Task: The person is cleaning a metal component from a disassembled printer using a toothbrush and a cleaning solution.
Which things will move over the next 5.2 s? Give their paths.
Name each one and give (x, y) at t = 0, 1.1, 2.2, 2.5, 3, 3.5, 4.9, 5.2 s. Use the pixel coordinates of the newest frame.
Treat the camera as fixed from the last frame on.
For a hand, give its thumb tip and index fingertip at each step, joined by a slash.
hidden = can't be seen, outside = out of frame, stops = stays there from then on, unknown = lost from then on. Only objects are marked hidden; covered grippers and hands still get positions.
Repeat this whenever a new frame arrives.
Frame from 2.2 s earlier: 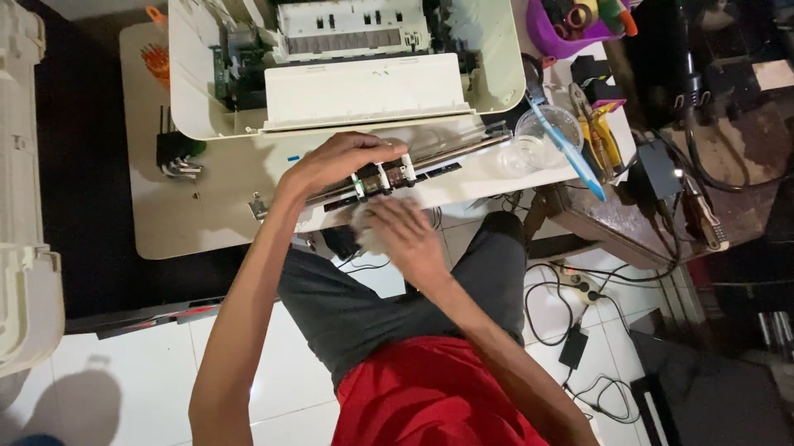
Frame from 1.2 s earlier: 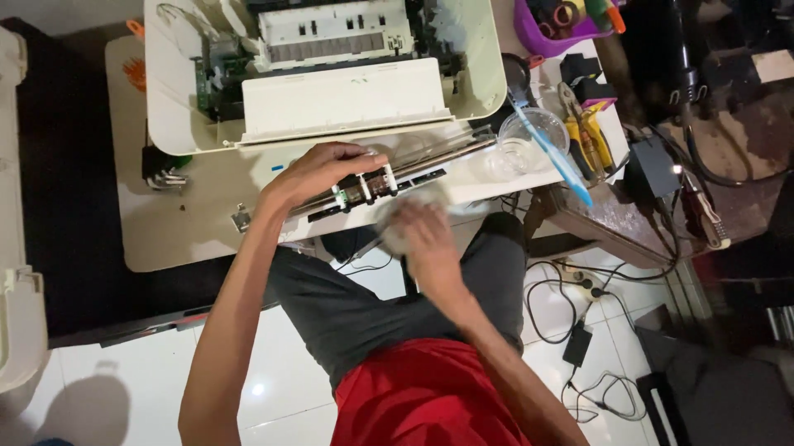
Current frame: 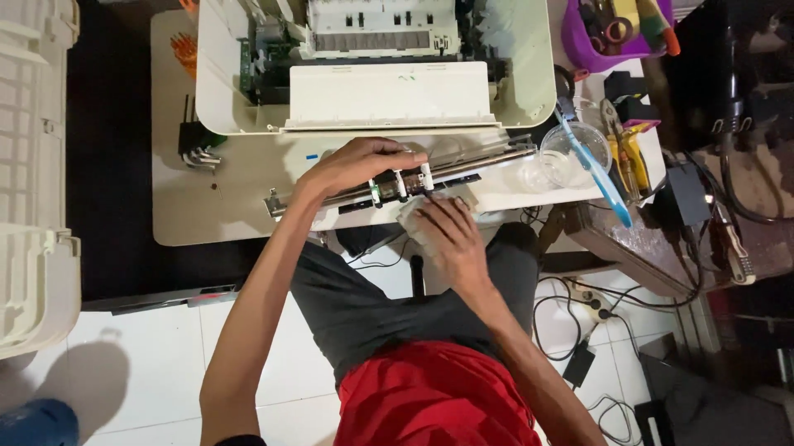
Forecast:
blue and white toothbrush: (592, 168) (592, 168) (627, 178) (614, 172) (592, 167) (598, 165) (551, 214) (430, 246)
left hand: (429, 158)/(420, 157) (425, 153)/(418, 157) (435, 150)/(413, 144) (430, 152)/(408, 145) (437, 150)/(413, 147) (424, 151)/(416, 162) (422, 152)/(419, 163) (421, 157)/(410, 153)
right hand: (428, 224)/(417, 213) (579, 186)/(616, 154) (646, 198)/(649, 178) (635, 184)/(623, 174) (607, 174)/(602, 170) (616, 183)/(619, 168) (578, 244)/(576, 229) (447, 278)/(443, 256)

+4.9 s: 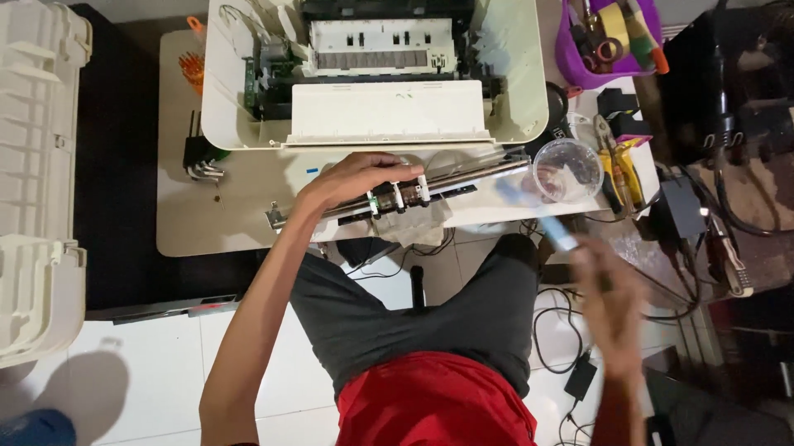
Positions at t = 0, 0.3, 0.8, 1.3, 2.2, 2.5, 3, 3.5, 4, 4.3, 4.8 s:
blue and white toothbrush: (550, 227) (431, 258) (409, 249) (411, 247) (409, 251) (407, 246) (405, 251) (407, 253) (409, 248) (408, 257) (412, 254)
right hand: (576, 257)/(575, 242) (448, 290)/(444, 269) (424, 282)/(417, 258) (423, 283)/(418, 257) (424, 288)/(416, 264) (416, 284)/(412, 256) (409, 290)/(412, 260) (412, 294)/(414, 265) (418, 291)/(416, 265) (418, 295)/(415, 269) (424, 295)/(422, 270)

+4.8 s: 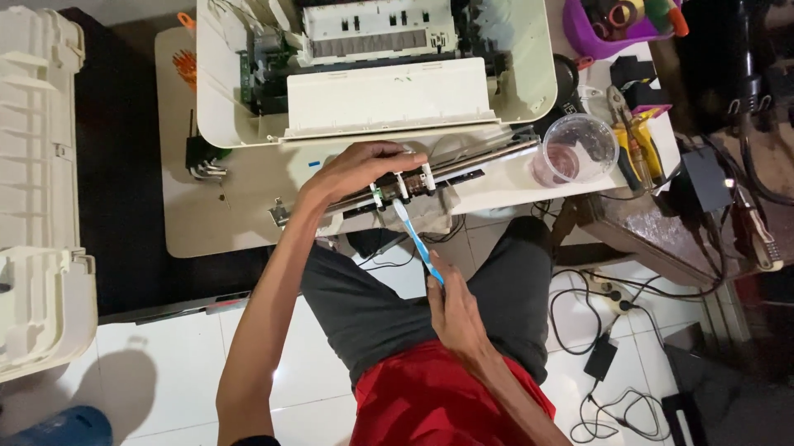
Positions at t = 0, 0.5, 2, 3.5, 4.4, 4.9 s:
blue and white toothbrush: (418, 243) (414, 235) (408, 244) (409, 234) (408, 230) (411, 238)
right hand: (432, 283)/(428, 259) (428, 281)/(426, 253) (414, 287)/(415, 252) (427, 273)/(419, 243) (430, 272)/(421, 244) (423, 274)/(416, 246)

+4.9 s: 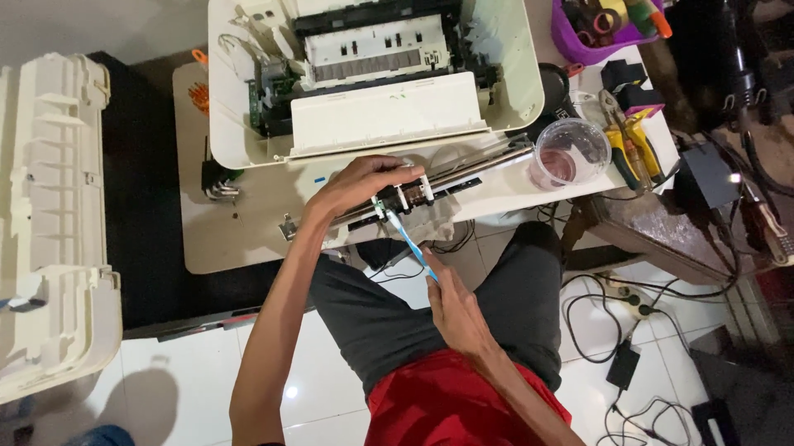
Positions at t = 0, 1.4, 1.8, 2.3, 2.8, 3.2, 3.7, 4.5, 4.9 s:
left hand: (425, 169)/(419, 166) (420, 170)/(421, 172) (422, 169)/(419, 169) (421, 168)/(420, 166) (417, 170)/(419, 170) (419, 173)/(418, 175) (420, 174)/(419, 178) (422, 175)/(422, 175) (428, 180)/(427, 181)
right hand: (427, 280)/(418, 254) (417, 287)/(418, 257) (422, 286)/(422, 265) (427, 282)/(421, 263) (425, 270)/(426, 254) stops

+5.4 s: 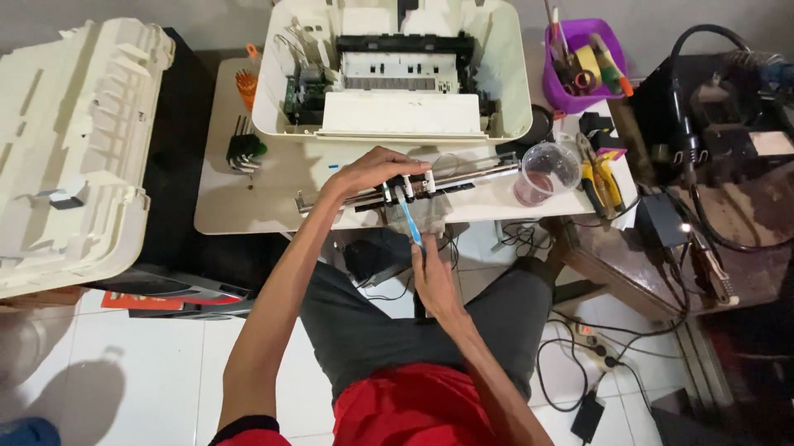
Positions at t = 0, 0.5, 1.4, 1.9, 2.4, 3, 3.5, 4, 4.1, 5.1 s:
blue and white toothbrush: (409, 221) (409, 230) (409, 223) (407, 223) (410, 228) (404, 225) (405, 228) (406, 234) (413, 237) (406, 227)
right hand: (416, 251)/(415, 246) (416, 253)/(407, 253) (411, 254)/(421, 241) (409, 253)/(411, 244) (411, 259)/(409, 256) (404, 255)/(403, 255) (406, 253)/(405, 262) (412, 257)/(410, 256) (418, 259)/(417, 264) (408, 253)/(406, 256)

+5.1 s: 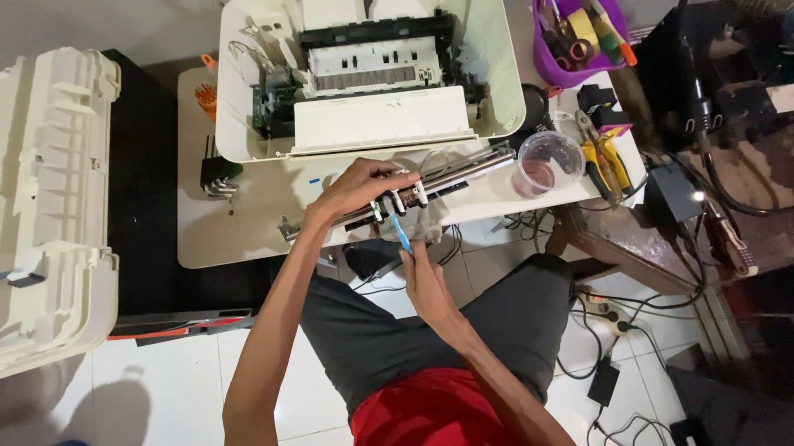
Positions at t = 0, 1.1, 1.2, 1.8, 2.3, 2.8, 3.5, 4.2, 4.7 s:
blue and white toothbrush: (401, 233) (409, 241) (401, 232) (407, 241) (404, 244) (402, 239) (407, 247) (401, 238) (406, 246)
right hand: (405, 261)/(404, 263) (413, 266)/(413, 277) (411, 258)/(408, 265) (411, 260)/(411, 276) (410, 276)/(409, 267) (404, 267)/(405, 268) (415, 270)/(414, 271) (409, 264)/(411, 274) (416, 272)/(416, 281)

